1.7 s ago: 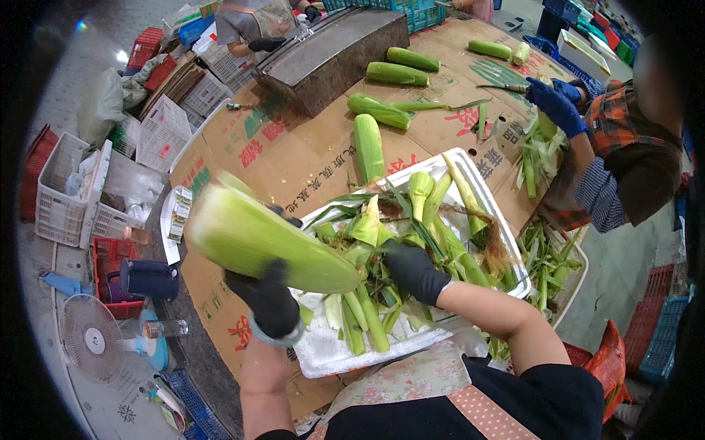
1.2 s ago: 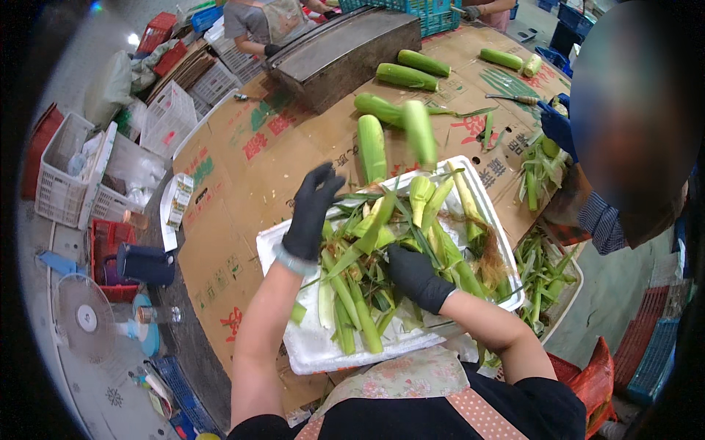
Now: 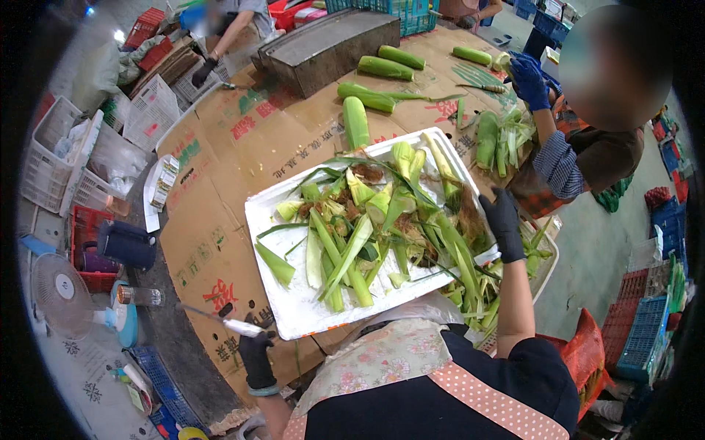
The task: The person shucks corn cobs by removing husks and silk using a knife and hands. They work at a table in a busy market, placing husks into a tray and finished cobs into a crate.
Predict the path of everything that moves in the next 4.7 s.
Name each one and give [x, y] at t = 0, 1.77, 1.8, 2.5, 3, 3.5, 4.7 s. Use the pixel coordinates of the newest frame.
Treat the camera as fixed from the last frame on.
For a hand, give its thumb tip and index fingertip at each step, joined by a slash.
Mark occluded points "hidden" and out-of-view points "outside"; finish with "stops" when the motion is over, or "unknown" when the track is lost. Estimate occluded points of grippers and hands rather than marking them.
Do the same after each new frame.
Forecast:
white foam tray: [372, 233] [538, 242] [538, 242] [555, 258] [333, 212] [299, 222] hidden
left hand: [262, 333]/[253, 319] [474, 334]/[480, 325] [475, 334]/[481, 324] [472, 280]/[466, 261] [276, 319]/[268, 311] [251, 296]/[228, 289] [539, 327]/[553, 316]
right hand: [482, 197]/[492, 191] [585, 151]/[576, 143] [583, 150]/[574, 141] [636, 279]/[639, 264] [521, 252]/[515, 239] [465, 320]/[465, 318] [569, 399]/[580, 398]

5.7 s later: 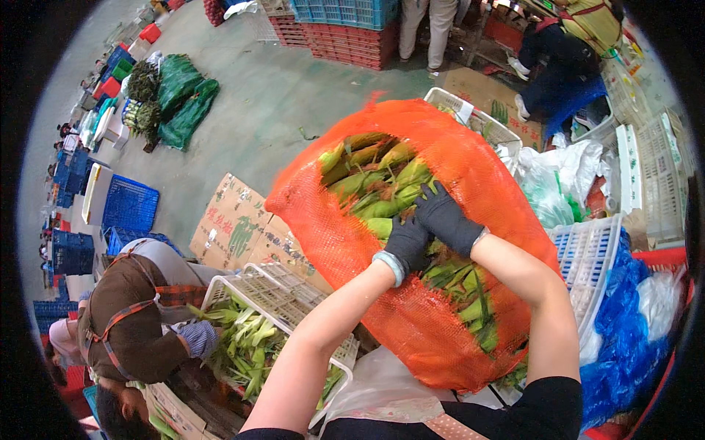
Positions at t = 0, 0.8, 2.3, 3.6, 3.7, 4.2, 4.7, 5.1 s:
corn ear with pale tip: hidden hidden hidden hidden hidden hidden [388, 255] [358, 260]
unhusked corn ear: [386, 229] [329, 196] outside hidden hidden hidden hidden hidden
left hand: [430, 253]/[431, 227] [348, 207]/[317, 196] outside outside outside/[241, 432] [412, 275]/[408, 246] [379, 268]/[374, 237] [344, 272]/[326, 249]
right hand: [428, 216]/[423, 210] [424, 234]/[417, 173] outside [402, 290]/[410, 275] [419, 250]/[426, 240] [424, 231]/[410, 212] [443, 243]/[429, 224] [443, 216]/[436, 204]

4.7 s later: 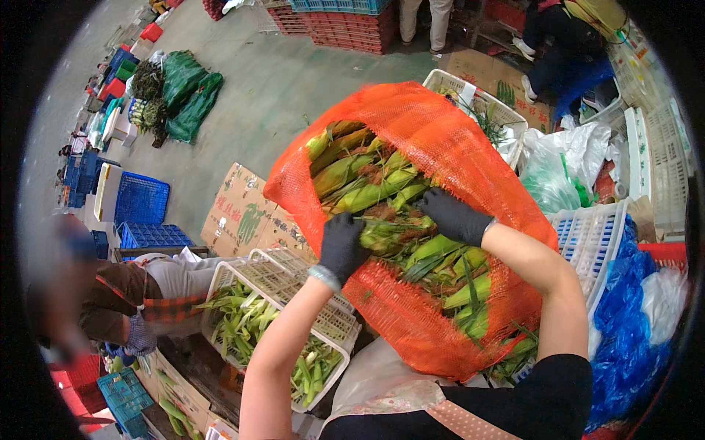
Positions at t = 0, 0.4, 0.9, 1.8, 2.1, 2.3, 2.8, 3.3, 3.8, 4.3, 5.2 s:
corn ear with pale tip: [380, 236] [341, 240] [256, 361] outside outside outside outside stops
bunch of leafy corn ears: hidden [414, 206] [348, 255] outside outside outside outside stops
left hand: [369, 248]/[364, 218] [325, 251]/[307, 229] [241, 368]/[230, 359] outside outside outside outside outside [280, 437]/[267, 427] [303, 407]/[290, 395] [320, 389]/[307, 376]
right hand: [437, 225]/[423, 206] [435, 197]/[428, 185] [412, 241]/[410, 224] [127, 438]/[116, 432] outside outside outside outside [380, 278]/[380, 266] [497, 172]/[503, 161] [373, 219]/[357, 200]

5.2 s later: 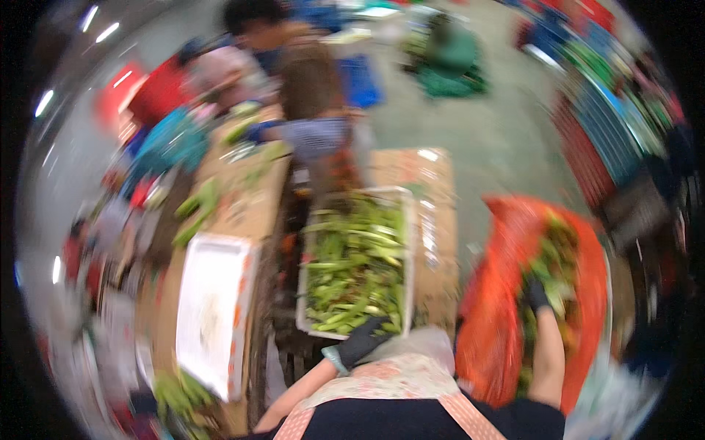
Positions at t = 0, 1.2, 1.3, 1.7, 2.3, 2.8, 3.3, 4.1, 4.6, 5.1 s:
white-handled knife: hidden hidden hidden hidden hidden hidden hidden outside [199, 416] [196, 299]
corn ear with pale tip: [190, 413] [190, 413] [190, 413] [190, 413] [190, 413] [190, 413] [194, 424] outside outside [178, 425]
corn ear with brown silk: hidden hidden hidden [284, 245] [172, 343] [179, 352] stops
left hand: [391, 336]/[388, 319] [392, 331]/[386, 317] [383, 331]/[380, 317] [308, 345]/[310, 328] [203, 420]/[201, 414] [192, 412]/[190, 417] [191, 425]/[188, 421] outside outside [204, 430]/[194, 429]
right hand: [516, 290]/[519, 271] [445, 237]/[451, 213] [437, 235]/[445, 210] [329, 258]/[338, 233] [179, 329]/[183, 336] [202, 241]/[204, 238] [186, 295]/[175, 288] [242, 435]/[237, 430] [225, 412]/[232, 409] [231, 316]/[229, 311]

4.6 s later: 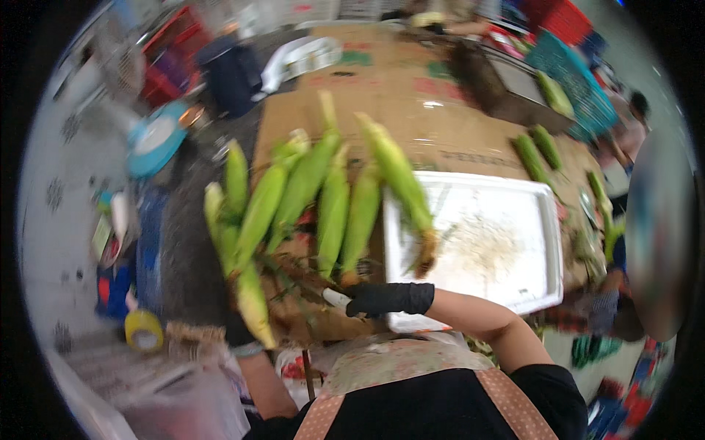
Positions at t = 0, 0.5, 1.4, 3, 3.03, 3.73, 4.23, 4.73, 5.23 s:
white-handled knife: [328, 294] [539, 278] [519, 265] [522, 261] [521, 260] [510, 243] [507, 234] [502, 234] [518, 231]
corn ear with pale tip: [249, 291] [251, 224] [439, 266] [460, 247] [460, 246] [466, 250] [464, 246] [458, 248] [457, 261]
corn ear with brown silk: [399, 181] [399, 181] [385, 182] [357, 209] stops
left hand: [236, 283]/[237, 268] [291, 296]/[269, 265] [405, 186]/[373, 151] [454, 269]/[455, 240] [454, 270]/[454, 240] [450, 273]/[461, 238] [454, 267]/[459, 234] [457, 264]/[457, 236] [468, 275]/[462, 249]
right hand: [349, 317]/[346, 310] [501, 306]/[499, 293] [483, 281]/[486, 272] [489, 271]/[494, 263] [488, 271]/[493, 264] [488, 270]/[490, 264] [488, 259]/[489, 253] [486, 256]/[486, 253] [489, 253]/[497, 246]

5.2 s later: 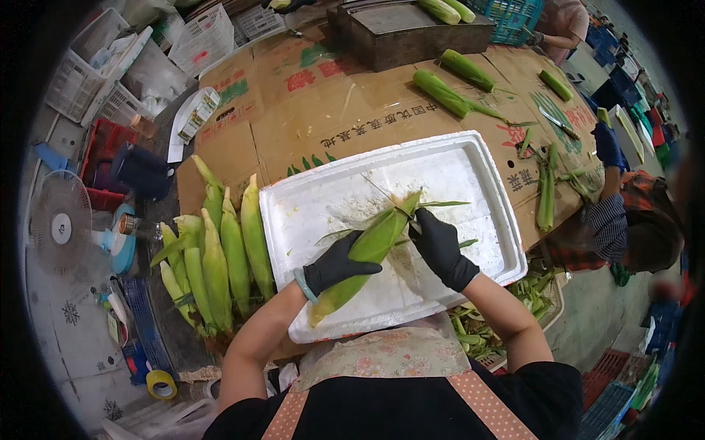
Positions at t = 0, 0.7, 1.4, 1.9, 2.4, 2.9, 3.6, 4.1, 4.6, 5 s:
white-handled knife: [397, 206] [446, 237] [446, 237] [446, 237] [446, 237] [471, 217] [418, 243] [418, 238] [410, 231] [414, 239]
corn ear with pale tip: [363, 255] [356, 235] [356, 228] [356, 228] [356, 228] [372, 229] [386, 241] [391, 248] [390, 245] [382, 243]
left hand: [376, 268]/[373, 237] [322, 251]/[335, 244] [193, 368]/[191, 329] [188, 350]/[178, 309] [329, 235]/[317, 193] [362, 265]/[350, 237] [381, 267]/[365, 232] [388, 275]/[374, 240] [383, 268]/[373, 241] [387, 267]/[376, 240]
right hand: [411, 230]/[417, 219] [488, 243]/[492, 224] [491, 291]/[481, 271] [488, 271]/[475, 249] [472, 225]/[478, 203] [469, 236]/[467, 224] [428, 265]/[437, 261] [437, 267]/[441, 259] [431, 259]/[432, 250] [429, 258]/[431, 250]

